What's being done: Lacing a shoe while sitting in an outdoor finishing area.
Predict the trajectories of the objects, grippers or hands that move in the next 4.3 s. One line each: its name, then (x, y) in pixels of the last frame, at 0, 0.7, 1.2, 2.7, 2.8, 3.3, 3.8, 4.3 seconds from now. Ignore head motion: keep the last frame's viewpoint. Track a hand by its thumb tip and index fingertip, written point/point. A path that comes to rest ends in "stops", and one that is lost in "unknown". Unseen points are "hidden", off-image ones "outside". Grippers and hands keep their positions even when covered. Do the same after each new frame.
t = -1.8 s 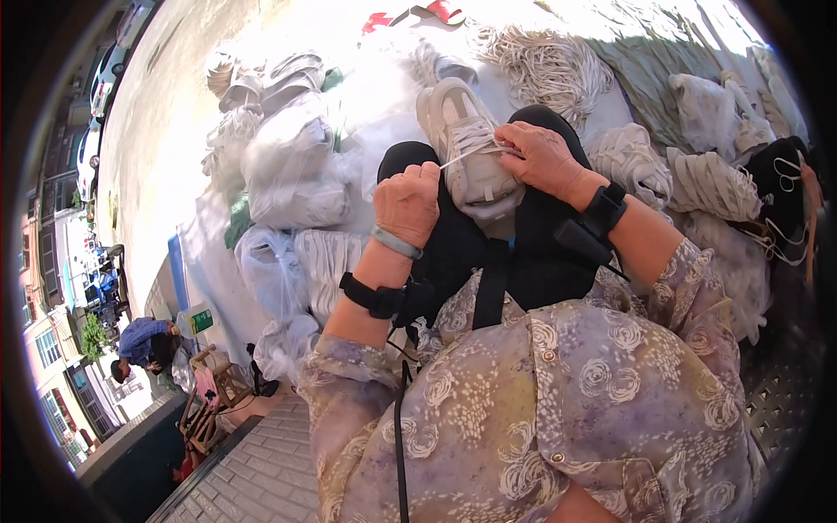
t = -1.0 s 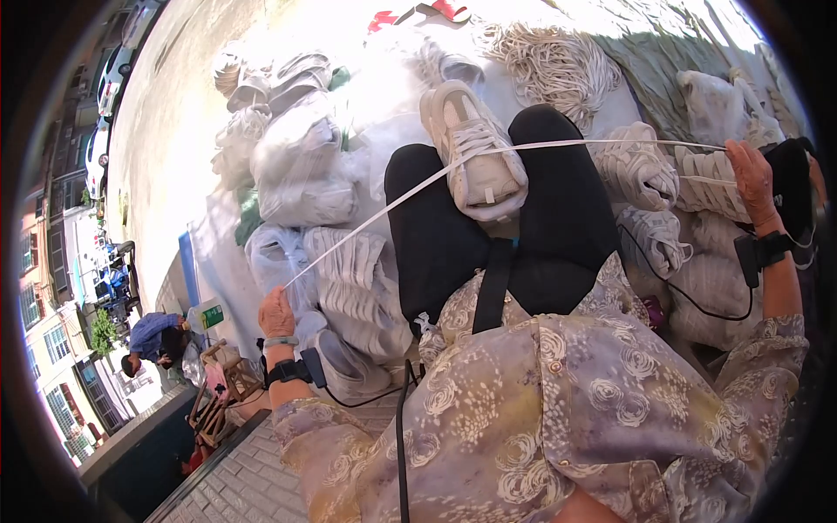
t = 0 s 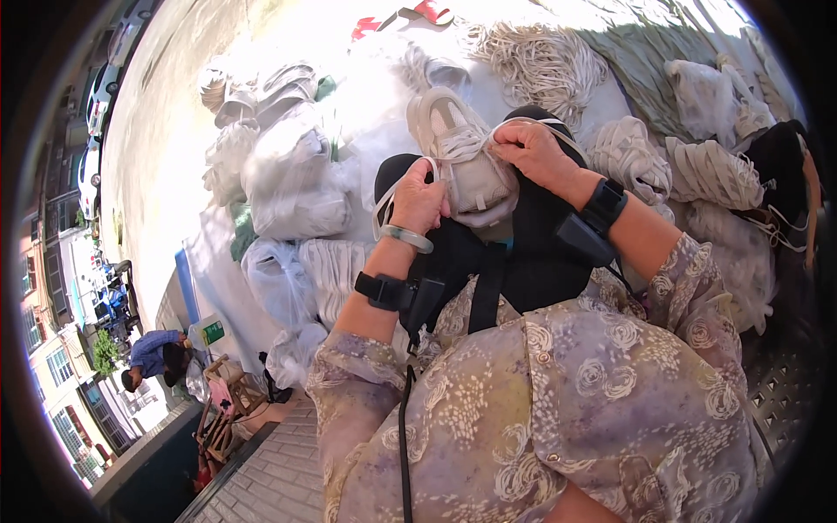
beige sneaker: (464, 157) (464, 156) (463, 157) (452, 145) (451, 144) (463, 155) stops
left hand: (446, 180)/(448, 174) (440, 163)/(442, 168) (437, 169)/(439, 175) (451, 181)/(446, 162) (445, 178)/(444, 161) (463, 183)/(452, 165) (566, 186)/(564, 182) (487, 206)/(484, 204)
right hand: (495, 146)/(499, 150) (495, 129)/(503, 137) (491, 141)/(496, 139) (461, 168)/(463, 164) (458, 167)/(462, 162) (565, 178)/(568, 176) (591, 196)/(594, 197) (521, 200)/(528, 194)

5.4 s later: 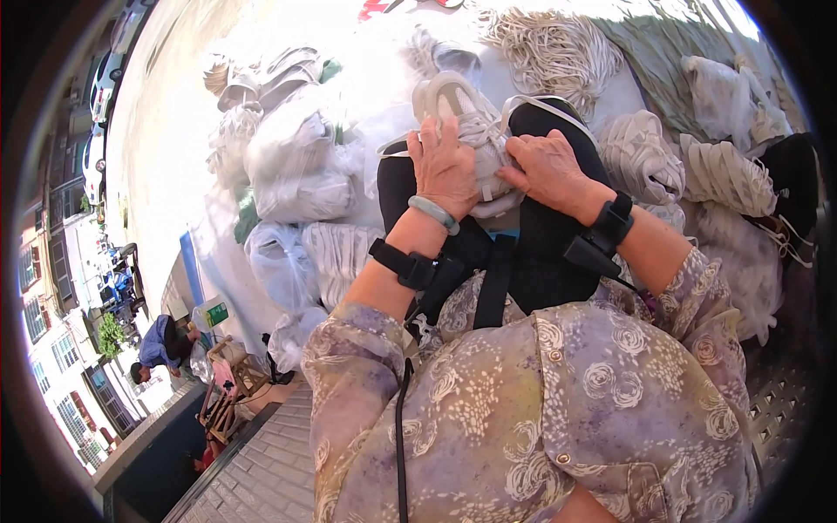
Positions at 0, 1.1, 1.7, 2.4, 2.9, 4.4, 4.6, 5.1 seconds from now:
beige sneaker: (471, 141) (468, 142) (470, 140) (475, 143) (471, 145) (462, 144) (459, 130) (461, 126)
left hand: (466, 167)/(463, 157) (465, 160)/(459, 148) (473, 154)/(469, 145) (472, 144)/(468, 128) (428, 131)/(424, 117) (449, 166)/(443, 156) (483, 154)/(481, 148) (491, 140)/(481, 140)
right hand: (503, 173)/(517, 160) (500, 174)/(516, 160) (492, 151)/(485, 149) (592, 159)/(589, 151) (527, 165)/(526, 160) (496, 181)/(492, 137) (501, 170)/(500, 140) (513, 151)/(504, 139)

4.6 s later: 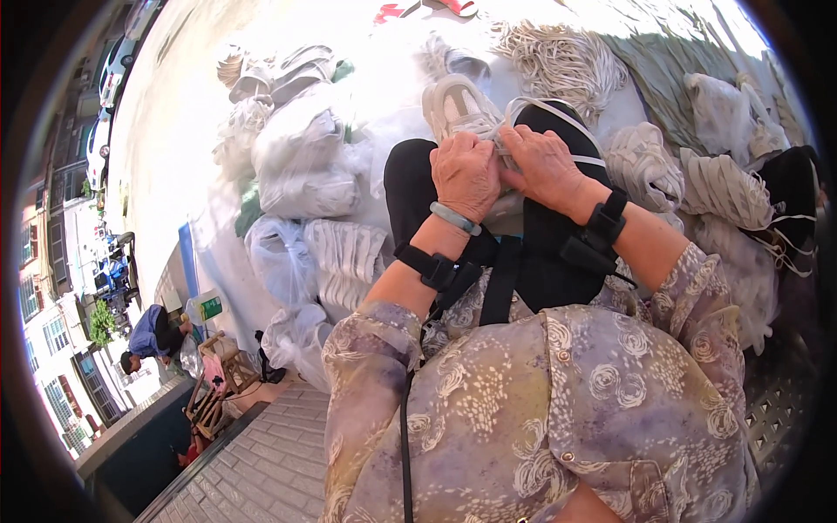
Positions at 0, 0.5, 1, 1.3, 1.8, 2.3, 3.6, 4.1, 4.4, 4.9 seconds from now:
beige sneaker: (471, 131) (484, 122) (507, 140) (503, 140) (491, 140) (493, 140) (493, 140) (496, 139) (505, 137) (507, 141)
white shoelace: (476, 128) (483, 124) (485, 140) (475, 142) (491, 139) (491, 136) (488, 137) (486, 137) (488, 139) (494, 143)
left hand: (492, 154)/(491, 149) (500, 143)/(490, 143) (400, 212)/(396, 209) (321, 284)/(316, 283) (456, 170)/(449, 157) (473, 166)/(460, 166) (470, 164)/(460, 169) (467, 164)/(456, 169) (423, 205)/(416, 212) (386, 236)/(390, 234)
right hand: (508, 171)/(509, 143) (521, 154)/(512, 142) (527, 161)/(520, 122) (527, 162)/(519, 123) (517, 127)/(525, 131) (519, 117)/(507, 105) (519, 140)/(543, 139) (514, 139)/(537, 144) (515, 141)/(523, 139) (533, 162)/(532, 153)

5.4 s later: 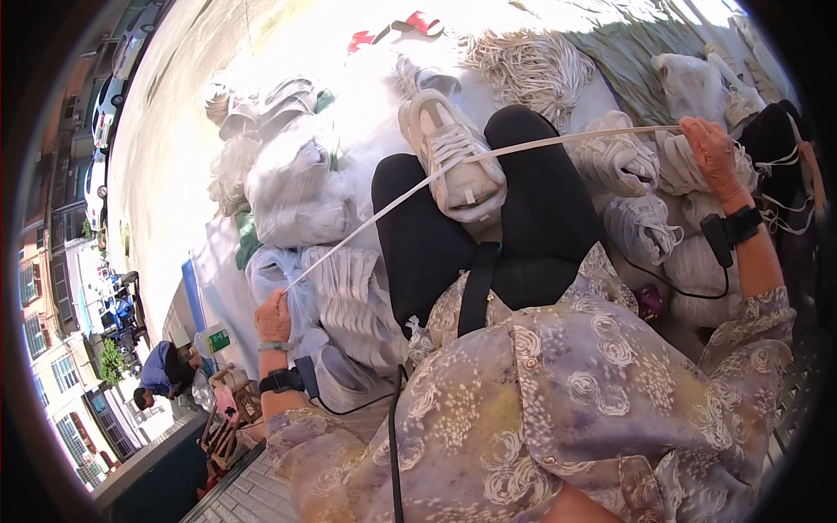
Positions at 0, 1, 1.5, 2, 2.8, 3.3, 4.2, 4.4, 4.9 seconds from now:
white shoelace: (455, 156) (437, 148) (446, 150) (455, 145) stops
left hand: (285, 292)/(284, 292) (416, 191)/(414, 183) (461, 218)/(462, 212) (435, 188)/(430, 181) (453, 182)/(450, 170) (458, 173)/(456, 168) (447, 173)/(453, 160) stops
right hand: (689, 133)/(685, 123) (425, 169)/(431, 193) (473, 205)/(460, 214) outside (485, 165)/(481, 160) (485, 160)/(481, 155) (472, 158)/(462, 151) (477, 159)/(469, 148) (469, 157)/(467, 150)

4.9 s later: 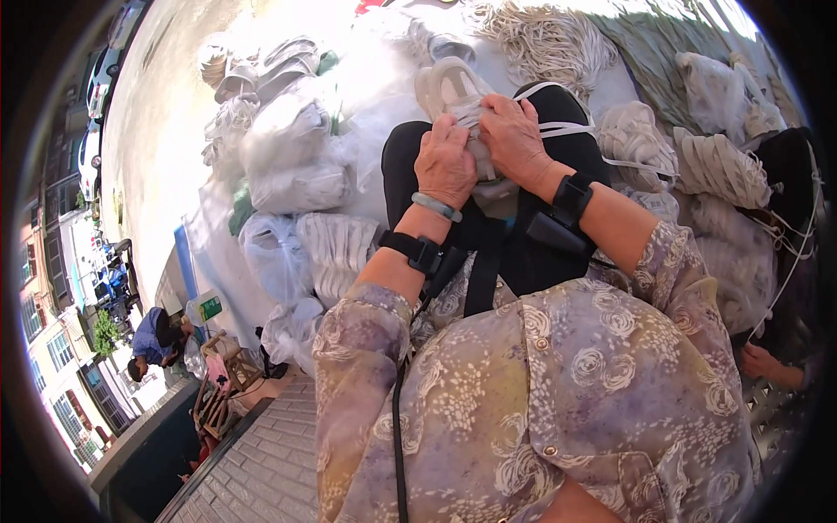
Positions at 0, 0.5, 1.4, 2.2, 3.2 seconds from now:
white shoelace: (468, 118) (471, 118) (484, 124) (485, 97) (488, 121)
left hand: (461, 149)/(467, 137) (470, 141)/(465, 134) (410, 170)/(404, 160) (482, 103)/(477, 105) (475, 119)/(469, 108)
right hand: (486, 135)/(484, 127) (498, 147)/(495, 140) (543, 68)/(538, 61) (488, 73)/(483, 76) (507, 86)/(490, 82)

